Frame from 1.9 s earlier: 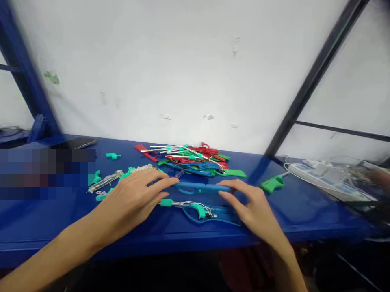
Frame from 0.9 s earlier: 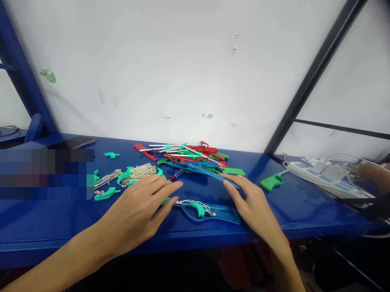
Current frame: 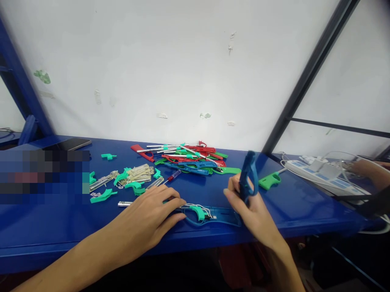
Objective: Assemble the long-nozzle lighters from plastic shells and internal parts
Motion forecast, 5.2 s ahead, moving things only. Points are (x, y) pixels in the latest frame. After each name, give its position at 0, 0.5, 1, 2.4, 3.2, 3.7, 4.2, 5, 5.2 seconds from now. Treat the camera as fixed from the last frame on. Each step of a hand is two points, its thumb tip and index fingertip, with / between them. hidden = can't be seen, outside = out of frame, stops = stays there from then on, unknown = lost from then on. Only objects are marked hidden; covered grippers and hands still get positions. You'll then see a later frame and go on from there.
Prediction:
blue lighter shell cover half: (247, 178) (213, 232) (220, 243) (217, 224) (218, 187) (206, 199) stops
clear plastic gas tank: (155, 184) (155, 184) (155, 184) (155, 184) (155, 184) (155, 184) (155, 184) (158, 182) (164, 174)
left hand: (183, 213)/(188, 210) (187, 215)/(188, 215) (186, 213)/(188, 219) (182, 211)/(187, 217) (181, 211)/(191, 216) unknown
right hand: (228, 189)/(237, 194) (207, 221)/(215, 217) (202, 223)/(219, 222) (213, 222)/(216, 222) (218, 190)/(218, 182) (222, 181)/(222, 172) (173, 175)/(156, 180) (174, 177)/(163, 181) (171, 175)/(171, 178)

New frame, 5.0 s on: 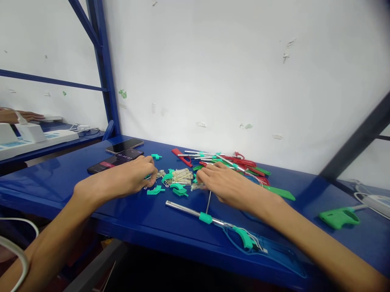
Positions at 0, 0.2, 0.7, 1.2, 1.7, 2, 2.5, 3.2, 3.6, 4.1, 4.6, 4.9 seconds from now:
clear plastic gas tank: (200, 187) (210, 180) (233, 192) (223, 185) (223, 195) (223, 192) (223, 192) (222, 196) (220, 191) (218, 193) (219, 187) (223, 183)
left hand: (151, 179)/(151, 188) (145, 177)/(152, 181) (148, 180)/(145, 188) (204, 184)/(199, 188) (209, 185)/(212, 188) (208, 183)/(211, 186) (203, 187)/(214, 185) (193, 191)/(211, 199) (192, 189)/(184, 209) (189, 199)/(176, 217) (198, 180)/(196, 189) (201, 182)/(207, 173)
right hand: (214, 184)/(204, 186) (215, 182)/(214, 185) (234, 195)/(232, 193) (228, 193)/(218, 185) (221, 201)/(217, 199) (225, 197)/(217, 195) (229, 190)/(219, 196) (225, 191)/(218, 196) (224, 186)/(217, 193) (221, 188)/(215, 196) (227, 176)/(221, 207) (227, 174)/(225, 211)

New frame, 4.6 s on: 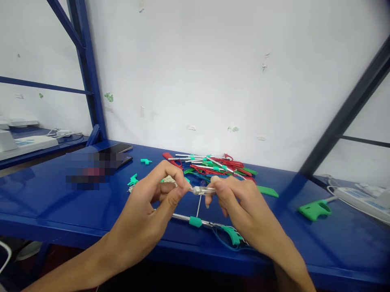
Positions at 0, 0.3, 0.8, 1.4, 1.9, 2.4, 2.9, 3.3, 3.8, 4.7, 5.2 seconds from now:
open blue lighter body with metal nozzle: (228, 233) (228, 233) (228, 233) (228, 233) (233, 230) (245, 235) (244, 235) (252, 236) (227, 228) (235, 236) (232, 237)
clear plastic gas tank: (204, 191) (208, 186) (206, 189) (212, 191) (367, 180) (342, 174) (332, 176) (320, 180) (304, 180) (300, 178) (302, 176)
left hand: (185, 184)/(183, 194) (188, 187)/(194, 177) (189, 185)/(193, 188) (187, 185)/(194, 183) (219, 213)/(222, 223) (240, 217)/(241, 232) (237, 220)/(248, 238) (226, 225)/(240, 233) (236, 209)/(235, 220) (236, 225)/(243, 235) (231, 221)/(235, 228)
right hand: (212, 179)/(209, 209) (212, 177)/(213, 213) (210, 181)/(211, 217) (220, 176)/(218, 211) (378, 154)/outside (362, 148)/(365, 205) (349, 150)/(353, 203) (335, 154)/(353, 208) (315, 156)/(331, 204) (309, 155)/(309, 198) (315, 155)/(313, 197)

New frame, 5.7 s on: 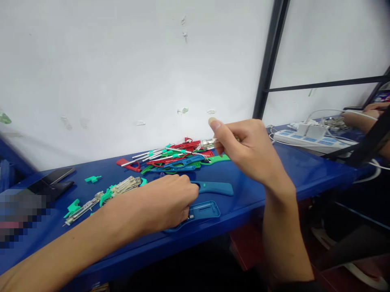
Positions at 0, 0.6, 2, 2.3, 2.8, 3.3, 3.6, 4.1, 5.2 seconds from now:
clear plastic gas tank: (209, 144) (208, 145) (206, 196) (205, 198) (200, 201) (199, 201) (197, 202) (196, 203) (194, 203)
left hand: (183, 203)/(176, 219) (184, 203)/(182, 211) (184, 201)/(192, 196) (185, 200)/(193, 202) (185, 202)/(193, 205) (186, 201)/(193, 204) (185, 202)/(192, 206) (179, 203)/(180, 217) (172, 209)/(180, 221)
right hand: (209, 121)/(224, 158) (206, 123)/(222, 157) (199, 182)/(223, 200) (197, 188)/(220, 209) (192, 191)/(217, 208) (193, 191)/(217, 208) (192, 193)/(215, 210) (192, 196)/(213, 211) (192, 196)/(203, 212)

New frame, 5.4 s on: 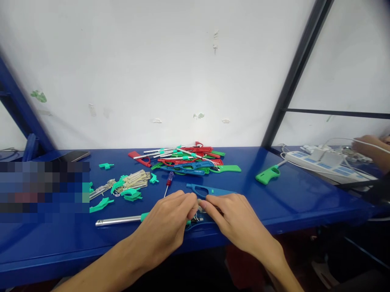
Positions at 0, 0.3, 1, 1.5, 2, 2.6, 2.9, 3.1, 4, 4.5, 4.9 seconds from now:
clear plastic gas tank: (201, 208) (201, 208) (209, 206) (207, 206) (210, 203) (211, 205) (211, 208) stops
left hand: (180, 209)/(188, 221) (181, 208)/(187, 221) (184, 204)/(188, 218) (185, 204)/(188, 216) (187, 205)/(200, 206) (188, 205)/(200, 205) (188, 205)/(201, 204) (188, 206)/(201, 205) (188, 207)/(203, 207) (187, 208)/(203, 207) (178, 211)/(204, 209)
right hand: (201, 201)/(208, 218) (200, 201)/(207, 216) (202, 204)/(205, 202) (207, 195)/(221, 213) (208, 197)/(210, 205) (210, 201)/(210, 207) (209, 201)/(211, 209) (210, 203)/(210, 210) (209, 204)/(211, 209) (211, 199)/(211, 208) (212, 198)/(210, 208)

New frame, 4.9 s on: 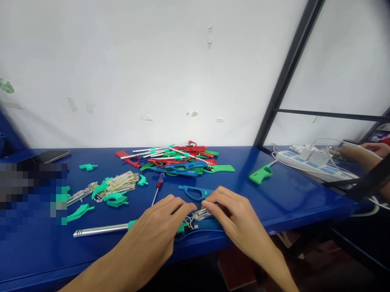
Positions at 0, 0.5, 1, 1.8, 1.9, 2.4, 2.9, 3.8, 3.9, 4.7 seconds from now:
open blue lighter body with metal nozzle: (182, 227) (184, 227) (183, 228) (186, 230) (194, 227) (188, 228) (188, 227) (187, 228) (187, 228) (192, 226)
clear plastic gas tank: (203, 214) (204, 214) (204, 214) (205, 216) (205, 215) (209, 212) (209, 213) (208, 213) (209, 214) (207, 221)
left hand: (169, 217)/(197, 213) (170, 218)/(198, 212) (166, 219)/(198, 212) (178, 220)/(196, 219) (186, 225)/(197, 222) (192, 229)/(198, 221) (193, 229)/(199, 218) (194, 230)/(201, 222) (194, 230)/(201, 223) (195, 231)/(200, 228)
right hand: (205, 201)/(203, 212) (206, 202)/(203, 211) (207, 203)/(205, 211) (206, 206)/(207, 212) (206, 205)/(207, 211) (204, 214)/(205, 212) (207, 213)/(209, 214) (206, 215)/(209, 215) (206, 215)/(208, 215) (211, 218)/(202, 219)

